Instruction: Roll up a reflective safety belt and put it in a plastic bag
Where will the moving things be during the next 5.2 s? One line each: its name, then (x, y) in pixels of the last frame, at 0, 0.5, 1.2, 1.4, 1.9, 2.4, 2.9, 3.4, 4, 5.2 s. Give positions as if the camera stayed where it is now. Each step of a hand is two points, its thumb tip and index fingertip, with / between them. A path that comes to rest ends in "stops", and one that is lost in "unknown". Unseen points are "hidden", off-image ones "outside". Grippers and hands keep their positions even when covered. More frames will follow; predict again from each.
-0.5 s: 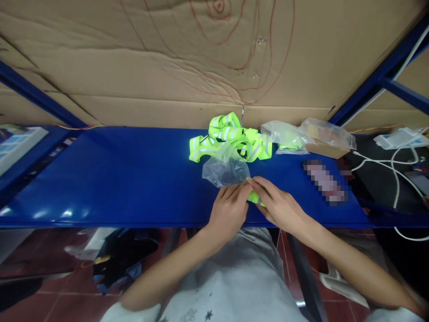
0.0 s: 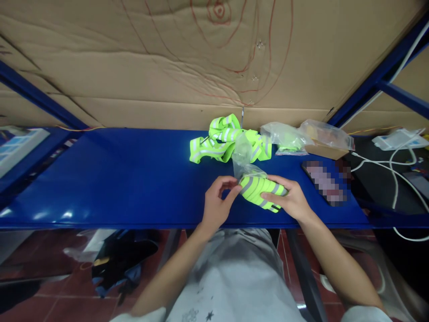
rolled neon reflective safety belt: (261, 191) (259, 180) (240, 178) (239, 179) (235, 180) (226, 167) (221, 166) (216, 165) (226, 165) (234, 180)
clear plastic zip bag: (245, 161) (241, 161) (231, 164) (231, 164) (228, 170) (224, 163) (221, 163) (215, 162) (229, 169) (235, 184)
left hand: (240, 187)/(237, 183) (255, 200)/(256, 195) (248, 177)/(233, 165) (245, 177)/(234, 165) (249, 184)/(237, 174) (238, 175)/(230, 167) (234, 176)/(232, 172) (235, 181)/(221, 170) (236, 181)/(239, 181) (223, 189)/(224, 177)
right hand: (260, 195)/(261, 180) (259, 181)/(262, 172) (246, 188)/(261, 166) (244, 190)/(265, 167) (252, 191)/(263, 183) (237, 183)/(251, 178) (235, 182)/(243, 174) (235, 186)/(243, 175) (246, 188)/(243, 182) (239, 191)/(238, 188)

